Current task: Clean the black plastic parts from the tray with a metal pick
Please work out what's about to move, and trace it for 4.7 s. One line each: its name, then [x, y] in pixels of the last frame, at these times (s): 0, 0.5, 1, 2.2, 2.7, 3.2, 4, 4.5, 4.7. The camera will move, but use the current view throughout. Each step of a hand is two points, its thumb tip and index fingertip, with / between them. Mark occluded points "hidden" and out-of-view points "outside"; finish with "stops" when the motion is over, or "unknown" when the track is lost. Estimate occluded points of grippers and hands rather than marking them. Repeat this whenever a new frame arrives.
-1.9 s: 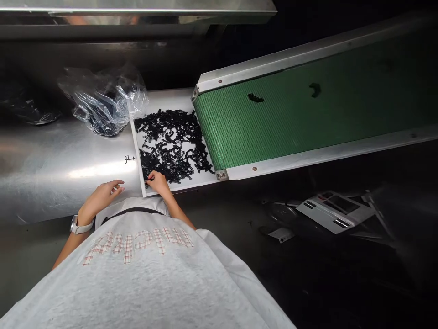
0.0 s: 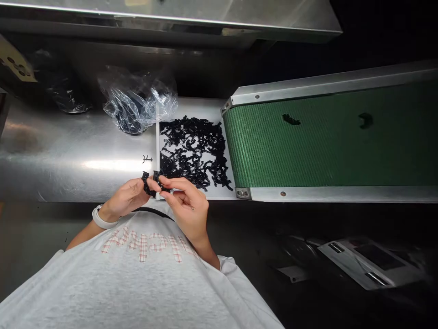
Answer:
curved black plastic clip: [146, 184] [137, 178] [143, 196] [138, 201] [139, 205] [141, 207] stops
curved black plastic clip: [158, 184] [185, 185] [157, 206] [154, 200] [154, 202] [156, 204] stops
left hand: [143, 179]/[155, 193] [138, 174]/[145, 191] [142, 191]/[139, 215] [133, 196]/[130, 228] [133, 201]/[138, 239] [136, 206]/[148, 241] [139, 206]/[149, 243] [139, 206]/[145, 241] [139, 208]/[146, 246]
right hand: [159, 191]/[160, 189] [179, 187]/[171, 180] [162, 194]/[157, 203] unknown

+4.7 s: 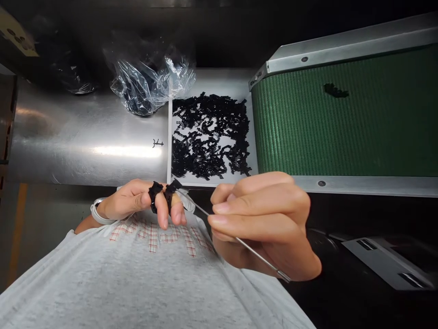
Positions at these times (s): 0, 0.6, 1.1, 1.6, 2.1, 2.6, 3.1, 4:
thin metal pick: [234, 235] [233, 238] [231, 238] [233, 242] [240, 241] [204, 174] [199, 180] [196, 178]
left hand: [150, 194]/[158, 236] [149, 194]/[153, 233] [149, 194]/[155, 232] [151, 193]/[165, 238] [151, 193]/[161, 238] [151, 185]/[147, 223] [149, 183]/[141, 213] [150, 186]/[144, 220]
right hand: [218, 195]/[207, 224] [216, 202]/[202, 228] [218, 198]/[208, 225] [205, 191]/[215, 229] [242, 210]/[219, 247] [200, 174]/[187, 179] [175, 192]/[177, 187] [171, 187]/[184, 192]

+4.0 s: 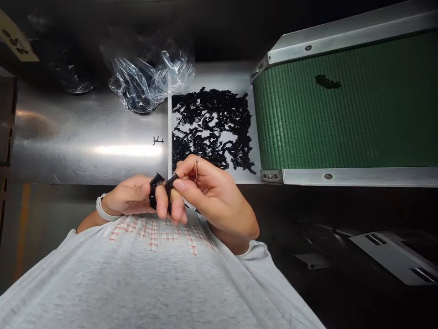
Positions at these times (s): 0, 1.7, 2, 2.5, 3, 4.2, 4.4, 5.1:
thin metal pick: [196, 172] hidden [208, 222] [210, 220] [209, 220] [215, 218] [215, 221] [209, 222]
curved black plastic clip: [155, 188] [158, 193] [160, 191] stops
left hand: [149, 181]/[144, 216] [153, 190]/[163, 227] [156, 190]/[175, 222] [157, 190]/[170, 221] [154, 190]/[168, 222] [158, 192]/[170, 225] stops

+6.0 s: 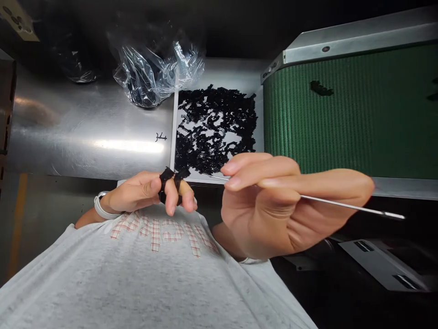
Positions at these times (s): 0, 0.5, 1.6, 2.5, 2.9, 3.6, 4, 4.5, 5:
thin metal pick: [308, 197] [201, 169] [199, 165] [210, 166] [215, 159] [231, 164] [183, 207] [193, 179] [200, 156]
curved black plastic clip: [164, 184] [169, 197] [167, 185] [165, 177] [166, 179] [165, 174] [161, 161] stops
curved black plastic clip: [180, 178] [189, 188] [185, 188] [184, 177] [185, 169] [180, 171] [169, 146] [163, 144] [165, 141]
left hand: [159, 176]/[161, 218] [169, 186]/[160, 233] [163, 172]/[153, 211] [162, 166]/[153, 200] [163, 166]/[162, 201] [165, 159]/[169, 193] [159, 153]/[180, 164] [160, 149]/[186, 152] [161, 149]/[187, 152]
right hand: [267, 187]/[252, 196] [168, 194]/[181, 187] [175, 186]/[179, 180] [192, 170]/[197, 180] [192, 166]/[194, 170] [199, 169]/[195, 161] [164, 181]/[157, 176] [160, 172]/[166, 172] [177, 155]/[179, 158]

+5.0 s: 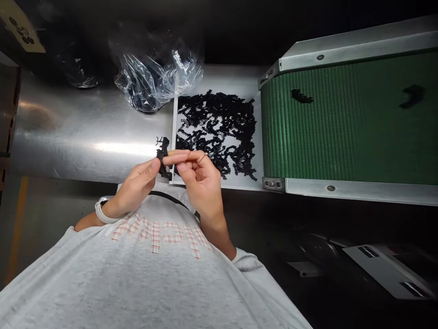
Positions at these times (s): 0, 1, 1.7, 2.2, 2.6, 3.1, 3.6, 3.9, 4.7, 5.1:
thin metal pick: [198, 162] [212, 169] [206, 171] [197, 173] [195, 173] [202, 183] [215, 184] [212, 181] [203, 176] [204, 179]
curved black plastic clip: [162, 166] [156, 159] [158, 168] [158, 174] [160, 175] [158, 176] [158, 185] [165, 185] [165, 181] [165, 177]
curved black plastic clip: [164, 147] [184, 154] [177, 156] [168, 159] [165, 160] [167, 163] [170, 175] [176, 176] [174, 169] [173, 167]
left hand: [160, 155]/[185, 158] [162, 153]/[174, 155] [163, 167]/[166, 162] [165, 175]/[170, 170] [165, 177]/[173, 173] [156, 179]/[169, 180] [160, 195]/[175, 184] [172, 195]/[183, 186] [176, 188]/[183, 181] [170, 179]/[181, 186]
right hand: [175, 160]/[177, 163] [190, 162]/[181, 172] [185, 163]/[173, 175] [178, 165]/[171, 179] [176, 166]/[170, 182] [179, 173]/[172, 191] [191, 171]/[176, 192] [188, 173]/[171, 181] [173, 179]/[159, 171] [177, 184]/[158, 172]

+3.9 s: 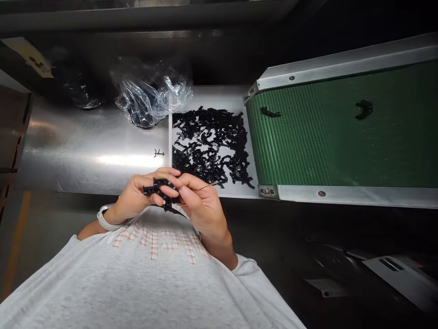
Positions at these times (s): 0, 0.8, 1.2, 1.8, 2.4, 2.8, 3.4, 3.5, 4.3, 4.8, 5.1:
thin metal pick: [198, 189] [191, 185] [192, 188] [194, 192] [194, 192] [192, 191] [190, 186] [190, 183] hidden hidden hidden
curved black plastic clip: [158, 194] [159, 190] [158, 187] [157, 189] [158, 189] [158, 189] [162, 182] [163, 169] hidden hidden hidden
curved black plastic clip: [168, 186] [166, 180] [166, 178] [166, 183] [166, 182] [165, 182] [167, 173] [167, 161] hidden hidden hidden
left hand: [163, 202]/[174, 195] [167, 196]/[175, 190] [162, 188]/[174, 195] [159, 190]/[171, 198] [160, 190]/[171, 199] [160, 192]/[173, 196] [167, 182]/[175, 185] [170, 164]/[176, 169] [154, 95]/[151, 91] [139, 109]/[137, 105] [127, 138]/[128, 137]
right hand: [176, 183]/[164, 191] [165, 189]/[154, 182] [168, 193]/[153, 183] [174, 186]/[158, 195] [175, 187]/[161, 199] [173, 191]/[153, 184] [166, 187]/[157, 179] [171, 181]/[163, 177] [191, 174]/[193, 172] [176, 185]/[178, 179] [178, 185]/[180, 181]

